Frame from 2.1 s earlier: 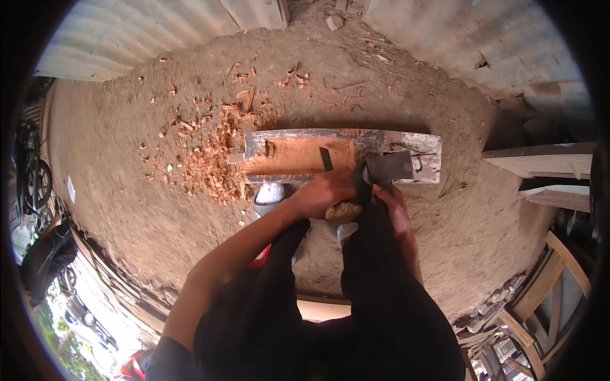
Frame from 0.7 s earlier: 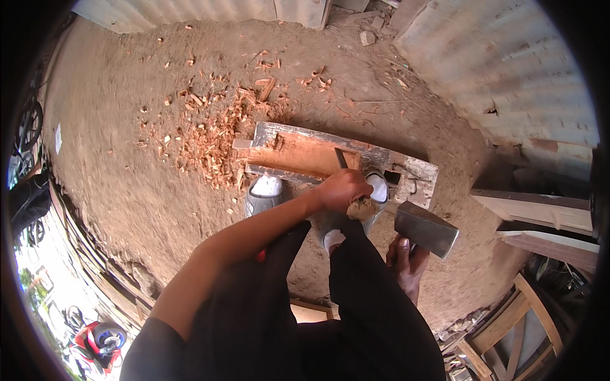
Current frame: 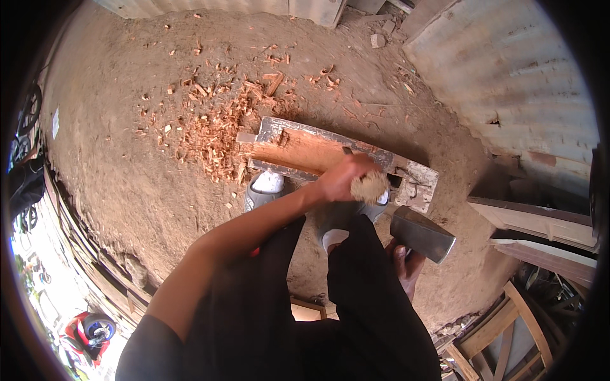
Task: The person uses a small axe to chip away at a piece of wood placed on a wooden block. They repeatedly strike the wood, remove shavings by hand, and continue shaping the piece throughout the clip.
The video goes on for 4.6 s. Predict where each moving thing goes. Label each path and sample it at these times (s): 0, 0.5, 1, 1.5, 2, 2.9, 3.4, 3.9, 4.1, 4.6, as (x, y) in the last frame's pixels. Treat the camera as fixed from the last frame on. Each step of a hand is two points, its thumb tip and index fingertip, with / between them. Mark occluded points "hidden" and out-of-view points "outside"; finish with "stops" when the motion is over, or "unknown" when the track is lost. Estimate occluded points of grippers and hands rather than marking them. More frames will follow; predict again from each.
small axe with dark handle: (418, 236) (417, 247) (408, 248) (397, 229) (405, 219) (461, 235) (424, 197) (436, 203) (438, 213) (423, 208)
chisel with frayed wooden handle: (366, 182) (360, 197) (362, 193) (364, 186) (373, 180) (393, 173) (391, 173) (385, 177) (391, 178) (382, 179)
left hand: (366, 184)/(379, 175) (364, 203)/(376, 197) (365, 194)/(378, 192) (369, 191)/(380, 186) (373, 186)/(386, 175) (381, 178)/(395, 166) (384, 177)/(390, 166) (378, 183)/(392, 170) (380, 184)/(391, 171) (376, 188)/(384, 178)
right hand: (398, 245)/(399, 229) (392, 254)/(400, 240) (387, 248)/(390, 243) (388, 237)/(396, 228) (402, 230)/(404, 226) (437, 222)/(418, 225) (414, 203)/(409, 214) (417, 206)/(409, 215) (413, 208)/(408, 216) (409, 211)/(403, 219)

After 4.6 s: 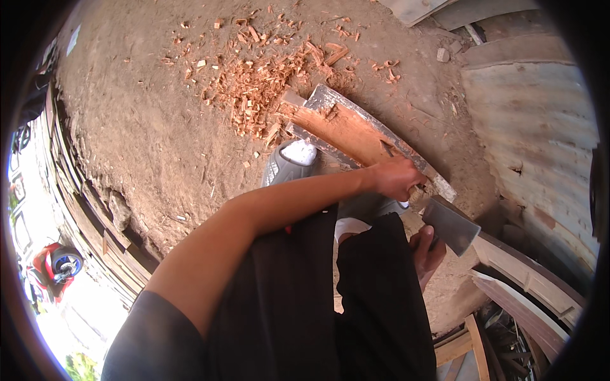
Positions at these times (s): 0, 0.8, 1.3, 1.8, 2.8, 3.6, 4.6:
small axe with dark handle: (447, 227) (453, 238) (472, 246) (450, 217) (432, 230) (439, 236) (409, 248)
chisel with frayed wooden handle: (413, 187) (412, 185) (416, 178) (425, 130) (407, 188) (393, 195) (390, 196)
left hand: (404, 192)/(414, 186) (407, 193)/(413, 184) (410, 185)/(421, 177) (429, 139)/(430, 131) (408, 194)/(420, 187) (395, 206)/(404, 201) (383, 201)/(395, 198)
right hand: (435, 226)/(424, 231) (442, 242)/(427, 240) (450, 230)/(436, 232) (434, 221)/(422, 225) (424, 232)/(409, 231) (433, 243)/(416, 239) (401, 243)/(403, 240)

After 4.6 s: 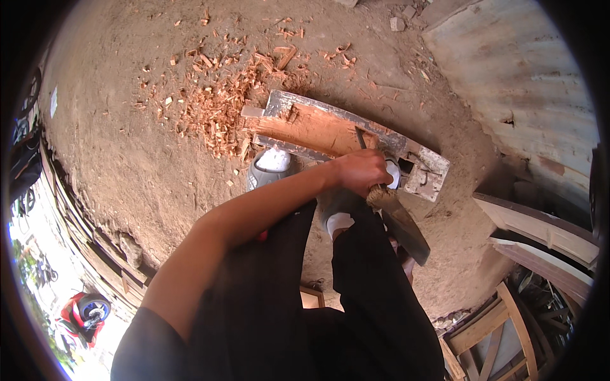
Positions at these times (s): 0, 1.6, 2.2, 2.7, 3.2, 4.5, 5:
small axe with dark handle: (404, 231) (430, 243) (441, 238) (431, 201) (439, 229) (486, 235) (491, 241)
chisel with frayed wooden handle: (375, 182) (387, 171) (396, 168) (386, 165) (392, 165) (401, 162) (402, 159)
left hand: (369, 189)/(380, 182) (382, 179)/(387, 170) (388, 173)/(396, 160) (385, 175)/(393, 162) (384, 171)/(393, 162) (386, 164)/(395, 156) (387, 160)/(398, 153)
right hand: (394, 227)/(397, 224) (407, 240)/(407, 238) (416, 223)/(414, 214) (416, 207)/(409, 215) (410, 222)/(415, 220) (460, 221)/(442, 227) (460, 219)/(450, 216)

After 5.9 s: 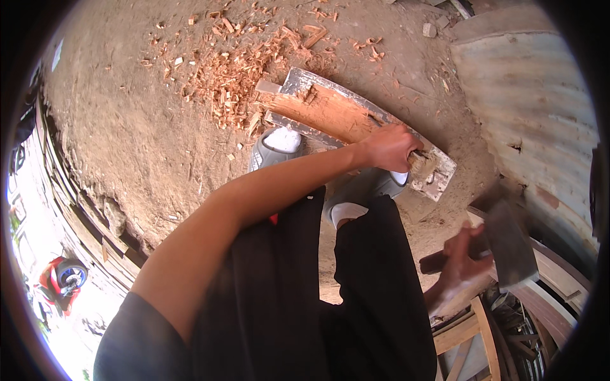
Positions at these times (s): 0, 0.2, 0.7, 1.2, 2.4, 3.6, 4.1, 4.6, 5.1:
small axe with dark handle: (501, 245) (465, 218) (449, 193) (451, 188) (437, 205) (480, 179) (550, 170) (520, 112) (487, 154)
chisel with frayed wooden handle: (415, 161) (416, 163) (415, 162) (418, 157) (382, 159) (403, 90) (401, 88) (383, 67) (378, 107)
left hand: (400, 159)/(413, 151) (402, 159)/(415, 152) (402, 158)/(416, 150) (407, 155)/(419, 145) (395, 160)/(401, 148) (413, 102)/(416, 96) (414, 104)/(415, 91) (401, 81)/(396, 82) (395, 119)/(397, 113)
right hand: (462, 220)/(469, 226) (430, 206)/(440, 207) (434, 200)/(441, 201) (433, 196)/(441, 195) (410, 227)/(422, 218) (454, 199)/(445, 195) (513, 182)/(499, 168) (506, 135)/(489, 145) (473, 185)/(456, 182)

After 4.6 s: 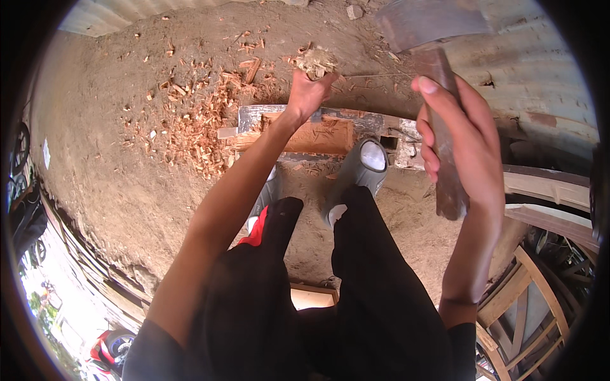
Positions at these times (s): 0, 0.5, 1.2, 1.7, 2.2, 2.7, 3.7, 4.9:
small axe with dark handle: (431, 43) (429, 106) (433, 137) (380, 131) (419, 135) (420, 161) (424, 237) (418, 209)
chisel with frayed wooden handle: (315, 70) (327, 108) (332, 120) (335, 116) (319, 110) (352, 178) (368, 161) (370, 162)
left hand: (336, 76)/(332, 78) (346, 113)/(348, 105) (347, 128)/(349, 116) (350, 131)/(351, 115) (345, 119)/(344, 113) (371, 183)/(361, 175) (377, 163)/(377, 155) (373, 169)/(383, 160)
right hand: (424, 77)/(419, 98) (426, 146)/(412, 150) (417, 182)/(406, 173) (386, 174)/(395, 154) (407, 178)/(402, 175) (411, 192)/(403, 196) (400, 240)/(403, 225) (403, 222)/(405, 212)

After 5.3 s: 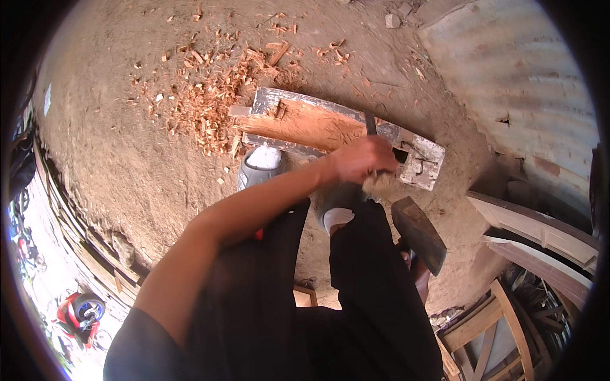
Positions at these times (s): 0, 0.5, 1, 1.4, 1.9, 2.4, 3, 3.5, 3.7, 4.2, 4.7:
small axe with dark handle: (417, 237) (418, 231) (414, 227) (418, 242) (407, 222) (417, 221) (456, 225) (427, 196) (417, 198) (418, 197) (492, 241)
chisel with frayed wooden handle: (377, 170) (378, 178) (378, 173) (380, 174) (378, 170) (388, 167) (393, 164) (387, 111) (370, 81) (355, 105) (388, 138)
left hand: (377, 173)/(390, 168) (382, 185)/(392, 177) (384, 182)/(390, 171) (384, 182)/(392, 171) (384, 181)/(393, 167) (387, 176)/(398, 160) (387, 172)/(397, 158) (397, 127)/(400, 119) (390, 93)/(388, 84) (376, 112)/(378, 109) (389, 154)/(389, 132)
right hand: (400, 240)/(403, 231) (400, 241)/(405, 230) (398, 241)/(403, 230) (393, 241)/(399, 230) (391, 240)/(395, 230) (397, 234)/(400, 225) (423, 233)/(416, 223) (416, 220)/(403, 222) (410, 221)/(397, 222) (414, 221)/(398, 224) (461, 258)/(448, 230)

